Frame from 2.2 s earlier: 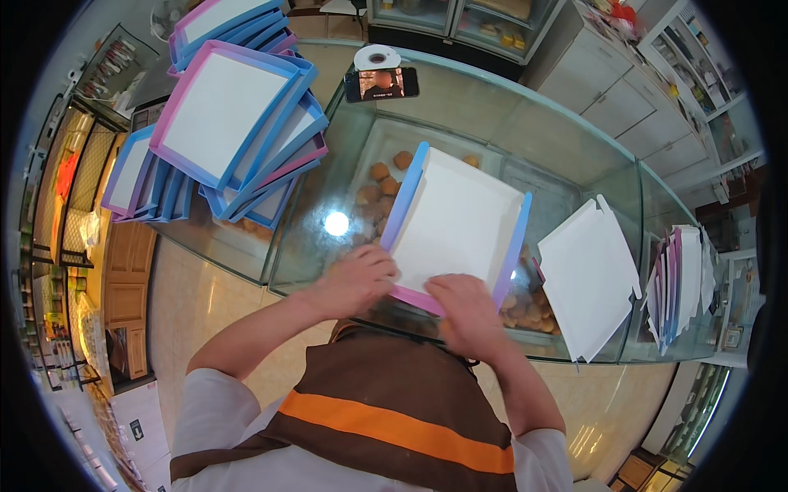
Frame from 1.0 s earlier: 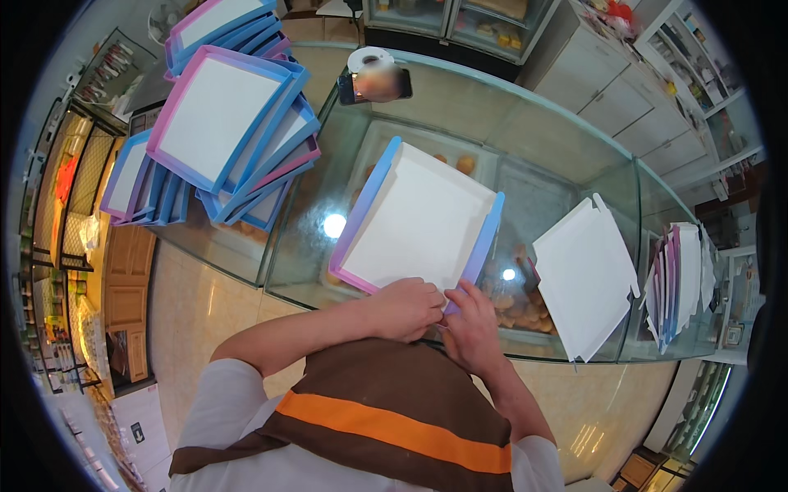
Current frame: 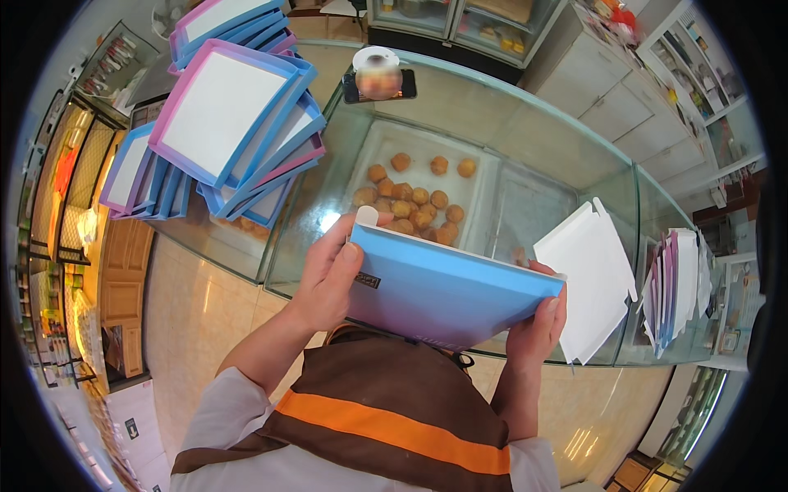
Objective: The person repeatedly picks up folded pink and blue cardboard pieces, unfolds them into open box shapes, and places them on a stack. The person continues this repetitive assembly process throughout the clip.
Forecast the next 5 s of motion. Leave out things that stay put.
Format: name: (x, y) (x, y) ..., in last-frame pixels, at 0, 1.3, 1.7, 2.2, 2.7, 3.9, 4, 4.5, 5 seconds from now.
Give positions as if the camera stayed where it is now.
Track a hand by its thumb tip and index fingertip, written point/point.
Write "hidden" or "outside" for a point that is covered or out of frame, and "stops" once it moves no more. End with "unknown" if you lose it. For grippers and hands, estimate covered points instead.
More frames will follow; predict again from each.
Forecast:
pink and blue cardboard box: (446, 293) (445, 291) (443, 289) (430, 260) (432, 251) (448, 228) (452, 226) (109, 115) (122, 164)
left hand: (355, 244)/(385, 219) (363, 237)/(375, 210) (361, 238)/(369, 243) (358, 301)/(362, 298) (361, 299)/(357, 298) (413, 248)/(410, 223) (386, 227)/(380, 208) (126, 196)/(113, 182) (117, 197)/(123, 202)
right hand: (554, 298)/(534, 264) (549, 301)/(538, 293) (546, 301)/(529, 289) (473, 333)/(470, 328) (481, 319)/(461, 289) (455, 317)/(456, 309) (458, 321)/(458, 313) (486, 312)/(507, 294) (477, 310)/(493, 290)

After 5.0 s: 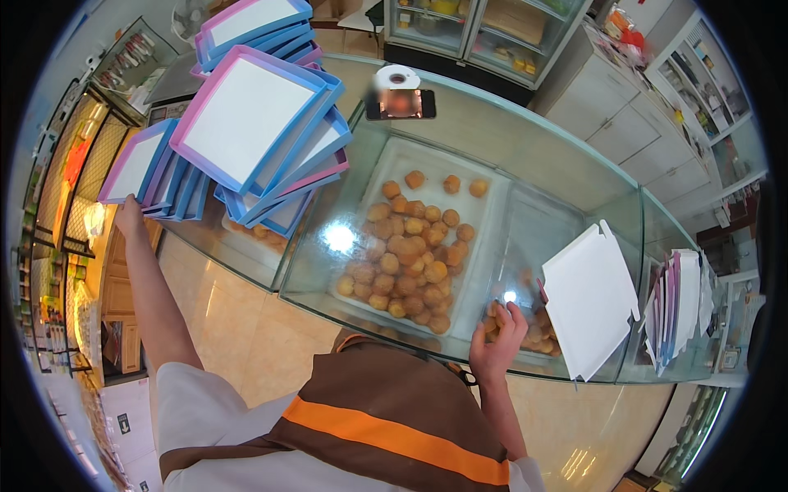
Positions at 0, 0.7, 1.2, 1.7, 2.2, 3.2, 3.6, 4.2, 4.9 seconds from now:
pink and blue cardboard box: (591, 298) (591, 298) (589, 298) (592, 297) (600, 296) (489, 350) (488, 318) (484, 308) (496, 293)
left hand: (130, 195)/(135, 200) (336, 256)/(339, 251) (383, 277)/(381, 276) (375, 273)/(376, 271) (378, 273)/(379, 273) (384, 333)/(450, 265) (390, 282)/(418, 235) (387, 271)/(390, 260) (383, 257)/(398, 247)
right hand: (485, 326)/(502, 307) (541, 310)/(547, 304) (547, 320)/(551, 316) (555, 314)/(559, 320) (582, 311)/(582, 312) (600, 356)/(579, 294) (599, 330)/(569, 305) (591, 327)/(577, 333) (608, 334)/(584, 320)

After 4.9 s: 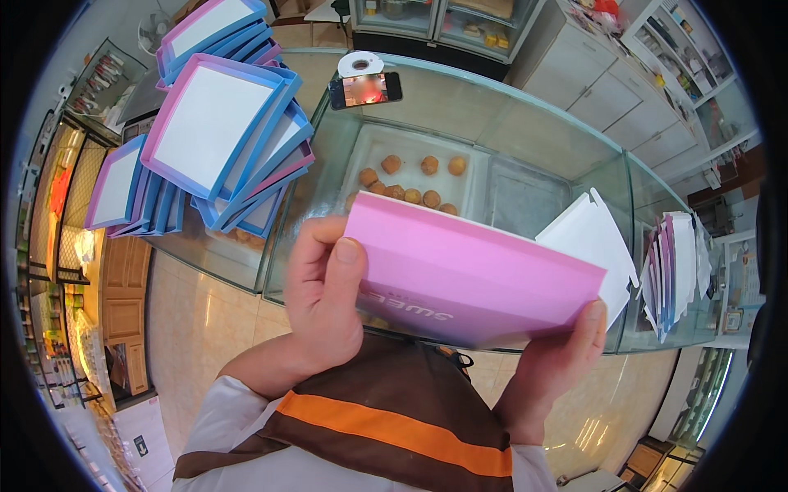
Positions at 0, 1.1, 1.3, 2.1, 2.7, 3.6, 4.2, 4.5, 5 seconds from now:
pink and blue cardboard box: (470, 273) (427, 253) (431, 243) (434, 212) (446, 212) (444, 284) (454, 284) (454, 285) (458, 278)
left hand: (341, 247)/(358, 235) (353, 310)/(359, 311) (367, 296)/(377, 292) (437, 296)/(437, 290) (454, 303)/(445, 294) (366, 236)/(372, 200) (362, 239)/(360, 246) (359, 240)/(365, 236) (358, 240)/(371, 243)
right hand: (599, 308)/(573, 295) (465, 331)/(457, 328) (461, 319)/(450, 300) (475, 294)/(463, 264) (456, 305)/(464, 294) (558, 293)/(530, 265) (556, 289)/(544, 300) (559, 288)/(546, 286) (562, 289)/(543, 282)

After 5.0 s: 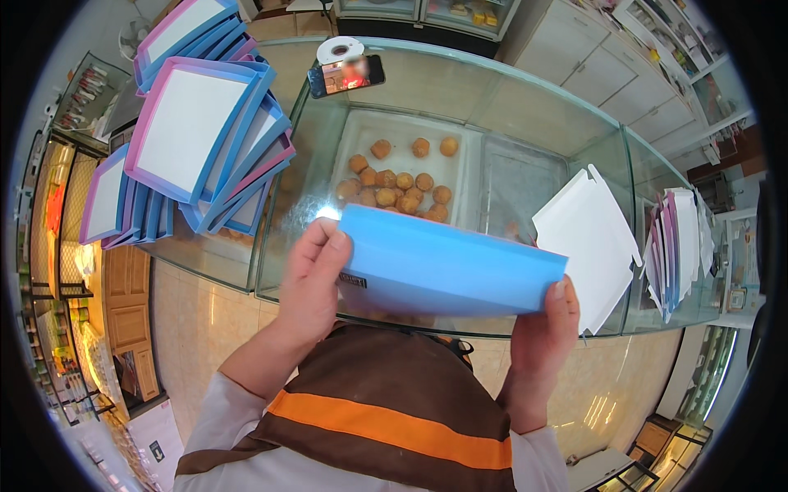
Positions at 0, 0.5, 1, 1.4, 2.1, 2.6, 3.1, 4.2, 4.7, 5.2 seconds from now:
pink and blue cardboard box: (446, 268) (415, 246) (416, 228) (428, 209) (437, 210) (140, 88) (112, 184) (106, 189) stops
pink and blue cardboard box: (587, 246) (587, 246) (587, 246) (587, 246) (587, 246) (587, 246) (587, 246) (496, 254) (461, 307) (465, 288)
left hand: (336, 234)/(351, 236) (351, 293)/(362, 289) (353, 288)/(353, 281) (438, 293)/(445, 278) (416, 279)/(410, 265) (129, 191)/(124, 190) (119, 205)/(117, 206) (344, 217)/(346, 148) (297, 305)/(330, 198) (317, 275)/(322, 258)
right hand: (561, 275)/(540, 268) (466, 315)/(454, 301) (474, 294)/(450, 263) (471, 287)/(467, 246) (463, 296)/(467, 292) (517, 281)/(541, 258) (497, 280)/(511, 261) (628, 315)/(604, 328) (591, 314)/(535, 273) (600, 309)/(573, 301)

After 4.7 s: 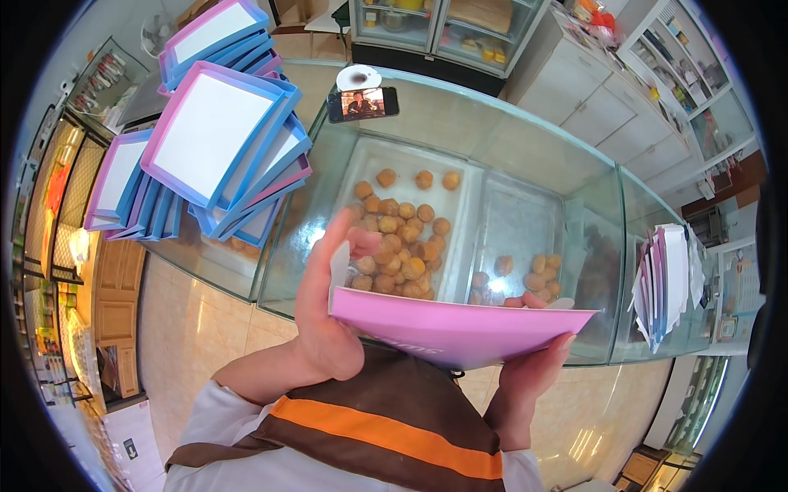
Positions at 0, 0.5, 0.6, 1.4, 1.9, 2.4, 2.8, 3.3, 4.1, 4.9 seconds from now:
pink and blue cardboard box: (456, 332) (460, 314) (456, 305) (456, 305) (468, 276) (427, 272) (429, 259) (439, 239) (454, 235) (499, 281)
left hand: (326, 309)/(355, 219) (342, 285)/(345, 271) (353, 282)/(348, 274) (356, 279)/(353, 250) (339, 254)/(348, 224) (353, 320)/(355, 320) (361, 314)/(361, 311) (426, 315)/(427, 305) (446, 318)/(451, 313) (355, 260)/(398, 255)
right hand: (578, 336)/(528, 300) (586, 330)/(562, 325) (579, 332)/(559, 328) (573, 342)/(566, 313) (605, 305)/(580, 287) (467, 354)/(466, 356) (459, 335)/(448, 317) (471, 322)/(457, 295) (466, 326)/(472, 318) (585, 328)/(575, 296)

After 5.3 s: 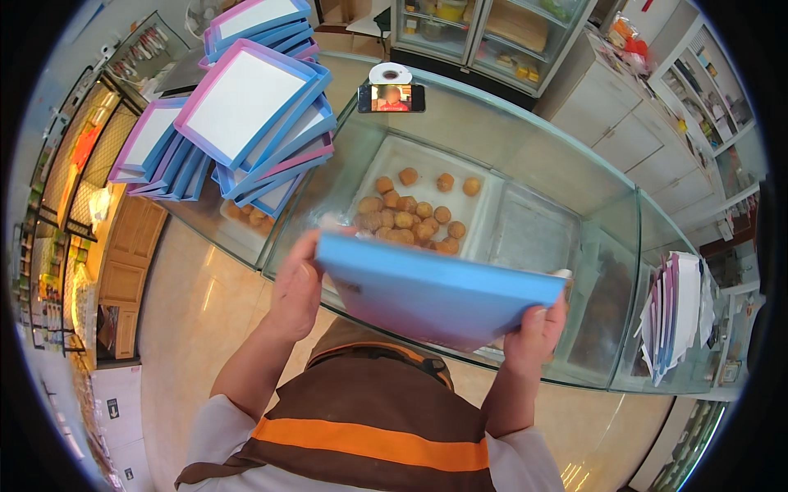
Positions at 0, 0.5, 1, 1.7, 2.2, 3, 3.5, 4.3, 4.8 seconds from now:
pink and blue cardboard box: (433, 293) (444, 310) (444, 301) (445, 304) (451, 274) (437, 250) (434, 255) (443, 233) (438, 234)
left hand: (303, 263)/(343, 230) (314, 250)/(367, 248) (349, 275)/(352, 268) (351, 277)/(357, 254) (347, 251)/(360, 250) (364, 288)/(365, 281) (366, 306)/(368, 298) (449, 311)/(447, 304) (408, 301)/(406, 297)
right hand: (543, 311)/(536, 269) (557, 294)/(525, 253) (546, 294)/(535, 302) (547, 329)/(543, 308) (564, 283)/(546, 273) (506, 314)/(508, 304) (477, 320)/(460, 297) (483, 313)/(481, 276) (465, 317)/(470, 312)

